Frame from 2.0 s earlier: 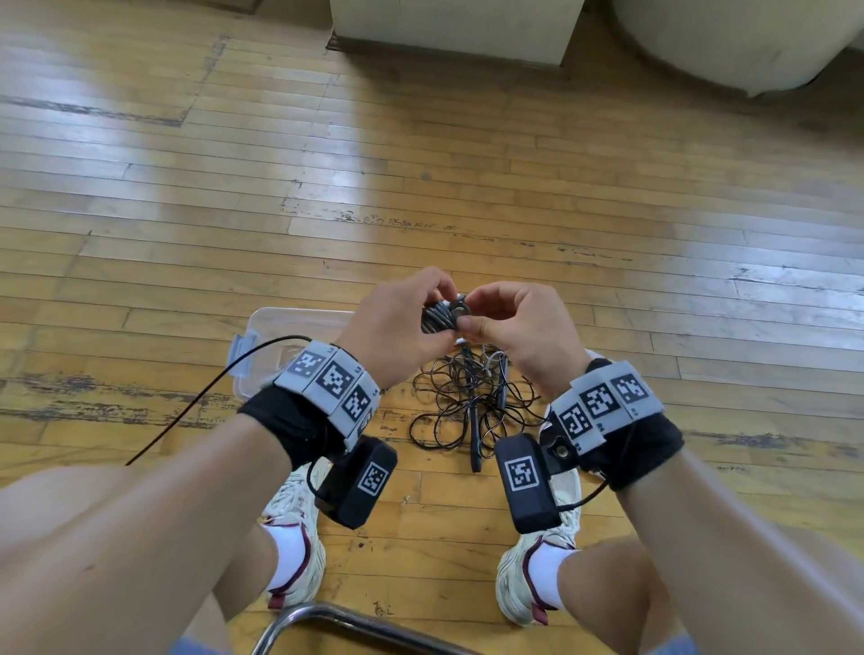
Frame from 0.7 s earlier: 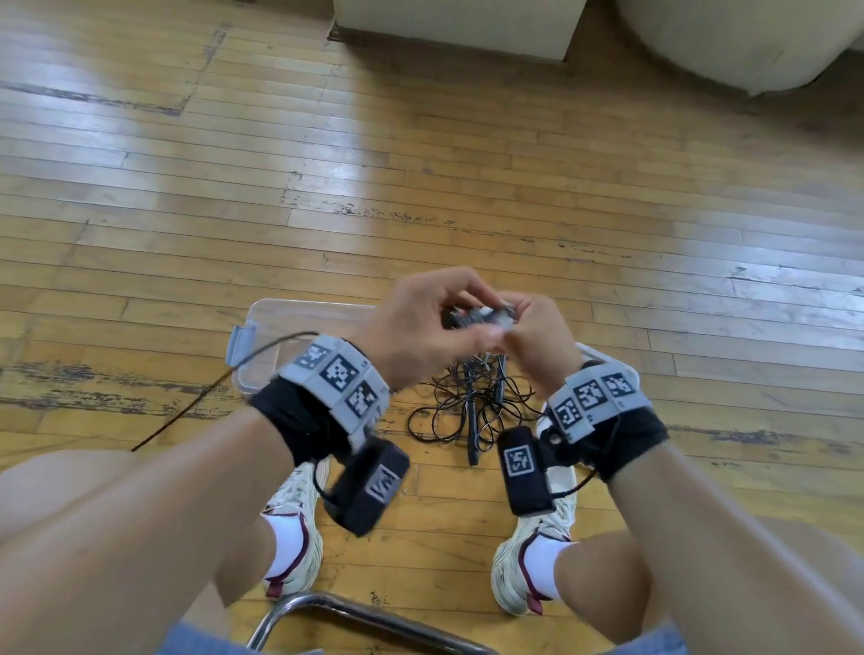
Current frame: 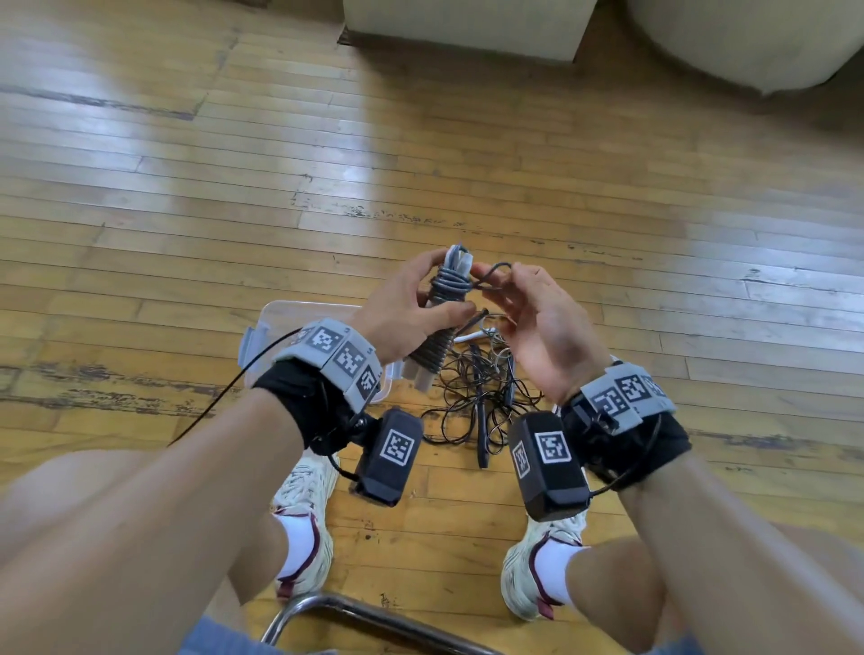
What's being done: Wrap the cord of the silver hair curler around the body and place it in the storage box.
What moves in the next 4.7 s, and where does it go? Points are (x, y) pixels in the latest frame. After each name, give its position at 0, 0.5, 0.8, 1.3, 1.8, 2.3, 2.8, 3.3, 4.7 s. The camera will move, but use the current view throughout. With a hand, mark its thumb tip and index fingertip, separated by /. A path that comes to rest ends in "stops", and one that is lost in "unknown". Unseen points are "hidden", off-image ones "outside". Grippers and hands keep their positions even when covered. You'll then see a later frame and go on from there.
silver-gray handles wrapped in gray cord: (440, 317) (446, 305) (450, 299) (458, 283) (458, 280) (453, 278) (425, 294) (464, 274) (466, 286)
left hand: (472, 310)/(464, 261) (474, 314)/(466, 270) (477, 315)/(474, 270) (459, 302)/(458, 257) (473, 293)/(465, 257) (464, 291)/(464, 252) (451, 266)/(441, 264) (482, 280)/(477, 257) (490, 292)/(481, 272)
right hand: (514, 271)/(512, 278) (518, 269)/(508, 289) (491, 289)/(484, 269) (473, 280)/(487, 271) (487, 279)/(492, 256) (477, 288)/(479, 273) (479, 286)/(485, 299) (483, 277)/(491, 268) (492, 276)/(494, 276)

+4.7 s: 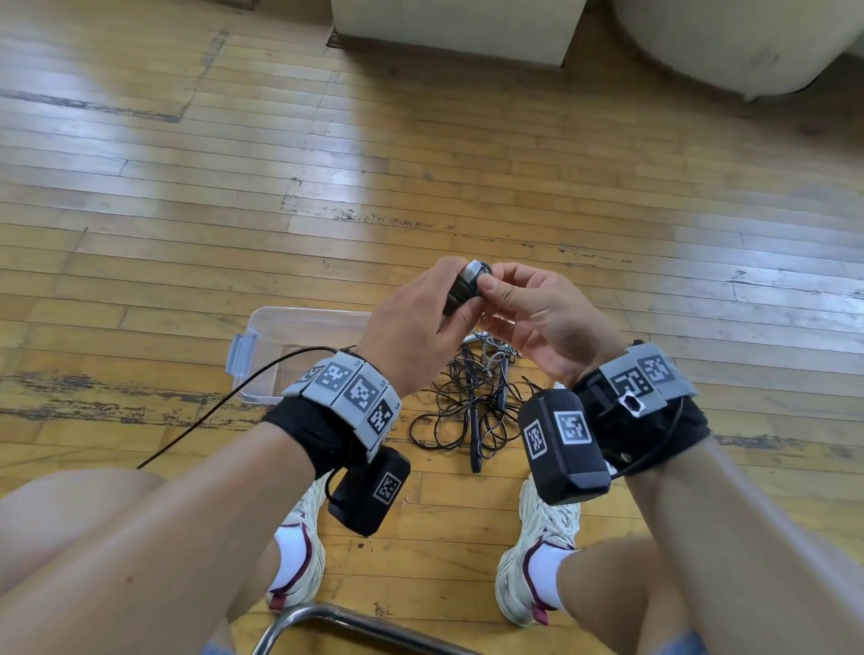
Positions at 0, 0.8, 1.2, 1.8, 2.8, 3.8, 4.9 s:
silver-gray handles wrapped in gray cord: (458, 294) (434, 345) (437, 338) (448, 289) (431, 332) (422, 361) (398, 321)
left hand: (482, 300)/(472, 280) (459, 292)/(465, 293) (461, 287)/(459, 294) (463, 287)/(460, 289) (455, 276)/(471, 281) (457, 292)/(470, 325) (392, 257)/(415, 273)
right hand: (484, 284)/(486, 285) (466, 287)/(469, 284) (479, 286)/(463, 278) (467, 293)/(469, 283) (468, 281)/(466, 269) (458, 311)/(457, 300) (432, 285)/(409, 275)

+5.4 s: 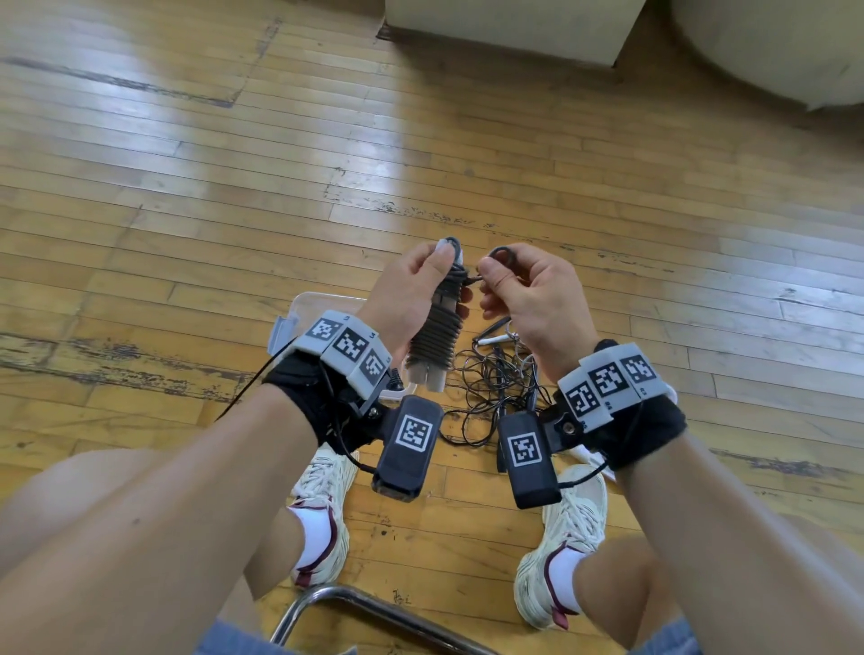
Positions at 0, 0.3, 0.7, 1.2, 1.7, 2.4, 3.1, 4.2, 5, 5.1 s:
silver-gray handles wrapped in gray cord: (439, 316) (458, 320) (458, 308) (455, 308) (457, 318) (456, 331) (454, 335) (454, 341) (454, 357) (450, 358)
left hand: (452, 248)/(460, 266) (467, 281)/(479, 281) (470, 270)/(476, 263) (462, 252)/(479, 259) (468, 253)/(483, 273) (474, 266)/(489, 281) (473, 274)/(487, 282) (480, 291)/(480, 283) (495, 312)/(496, 306) (491, 311)/(494, 307)
right hand: (486, 265)/(480, 270) (493, 266)/(486, 267) (493, 267)/(502, 238) (498, 261)/(499, 233) (506, 257)/(499, 231) (497, 275)/(491, 253) (490, 290)/(488, 268) (498, 291)/(498, 286) (507, 292)/(504, 288) (506, 293)/(503, 288)

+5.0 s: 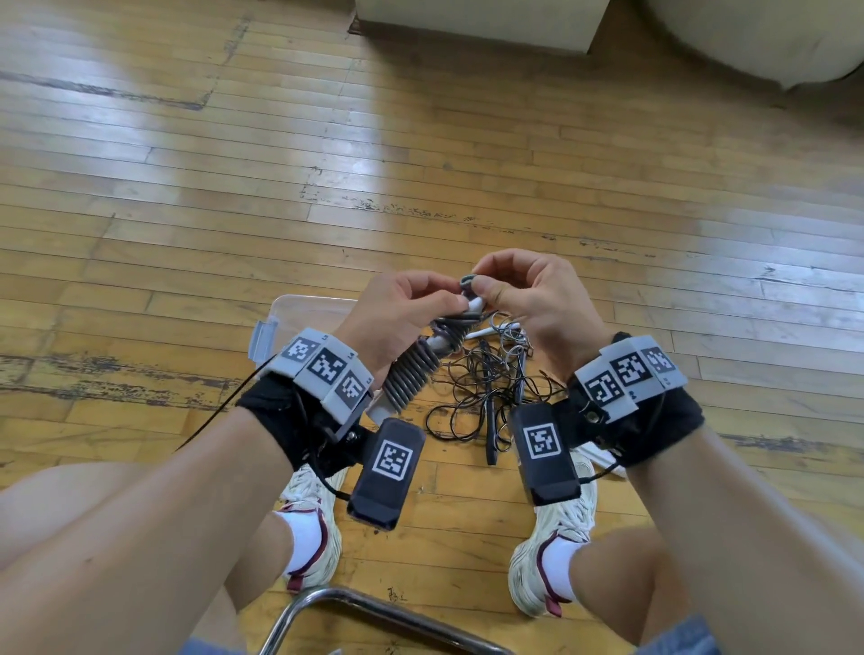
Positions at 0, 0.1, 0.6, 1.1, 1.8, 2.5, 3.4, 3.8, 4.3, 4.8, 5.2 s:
silver-gray handles wrapped in gray cord: (425, 354) (422, 355) (422, 356) (431, 366) (434, 362) (446, 329) (452, 337) (431, 372) (421, 385) (427, 384) (424, 378)
left hand: (464, 306)/(466, 300) (460, 306)/(464, 301) (456, 306)/(462, 305) (464, 318)/(471, 318) (465, 312)/(464, 308) (468, 343)/(480, 300) (470, 361)/(484, 311) (471, 359)/(484, 324) (466, 345)/(470, 343) (466, 343)/(467, 337) (454, 337)/(462, 329)
right hand: (476, 285)/(472, 281) (475, 287)/(471, 282) (478, 301)/(473, 294) (487, 318)/(488, 311) (477, 319)/(481, 314) (475, 300)/(470, 297) (481, 322)/(484, 330) (486, 312)/(488, 317) (474, 335)/(479, 338) (472, 335)/(479, 341) (467, 338)/(470, 336)

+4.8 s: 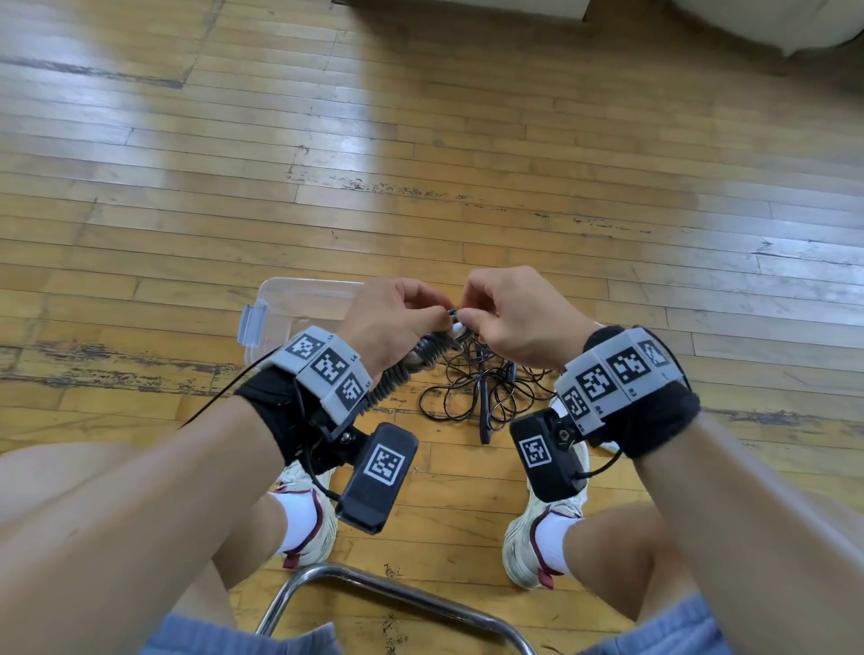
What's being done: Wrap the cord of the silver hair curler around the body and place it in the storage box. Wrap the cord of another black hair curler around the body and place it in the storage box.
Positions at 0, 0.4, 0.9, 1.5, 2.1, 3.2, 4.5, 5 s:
silver-gray handles wrapped in gray cord: (410, 362) (408, 356) (409, 357) (427, 295) (397, 317) (354, 289) (337, 352) (337, 351)
left hand: (450, 320)/(451, 314) (437, 314)/(445, 305) (443, 307)/(449, 303) (473, 306)/(458, 284) (430, 261)/(432, 255) (324, 237)/(317, 234) (311, 320)/(307, 307) (414, 309)/(407, 299)
right hand: (456, 312)/(463, 317) (450, 314)/(454, 313) (443, 306)/(455, 305) (453, 283)/(460, 287) (436, 271)/(438, 261) (330, 298)/(350, 273) (333, 329)/(344, 321) (447, 313)/(452, 315)

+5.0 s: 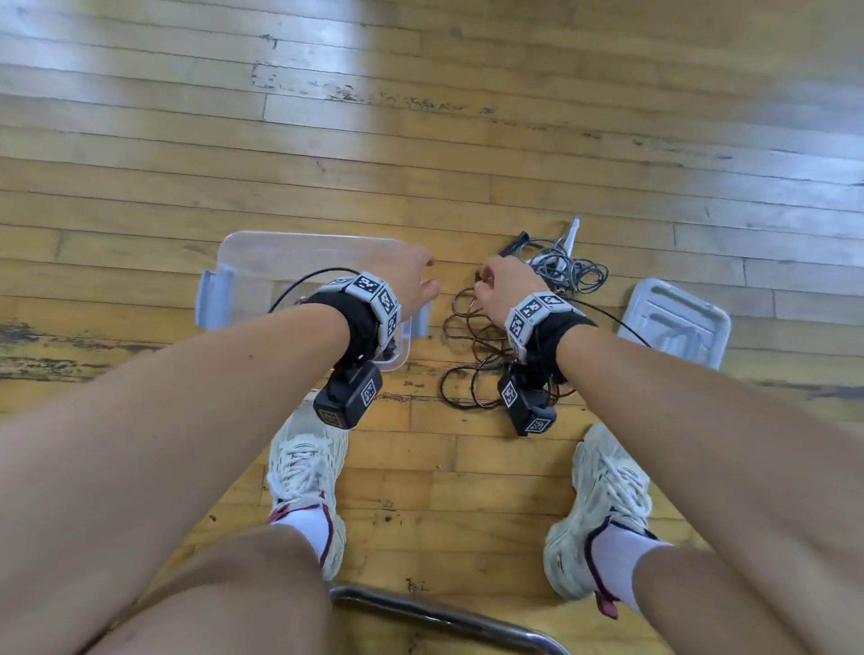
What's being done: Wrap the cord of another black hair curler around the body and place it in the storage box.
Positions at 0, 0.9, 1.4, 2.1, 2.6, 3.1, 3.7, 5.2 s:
black handle with black cord: (483, 358) (523, 366) (530, 344) outside (556, 217) (387, 12) (537, 202) (498, 80)
left hand: (440, 278)/(429, 261) (504, 367)/(497, 368) (567, 329)/(534, 326) outside/(801, 6) (650, 210)/(638, 189) outside (642, 154)/(621, 179) outside
right hand: (483, 280)/(488, 281) (515, 377)/(535, 380) (550, 297)/(562, 301) (667, 181)/(645, 211) (773, 11)/(721, 31) (560, 202)/(542, 241) outside (571, 212)/(547, 203)

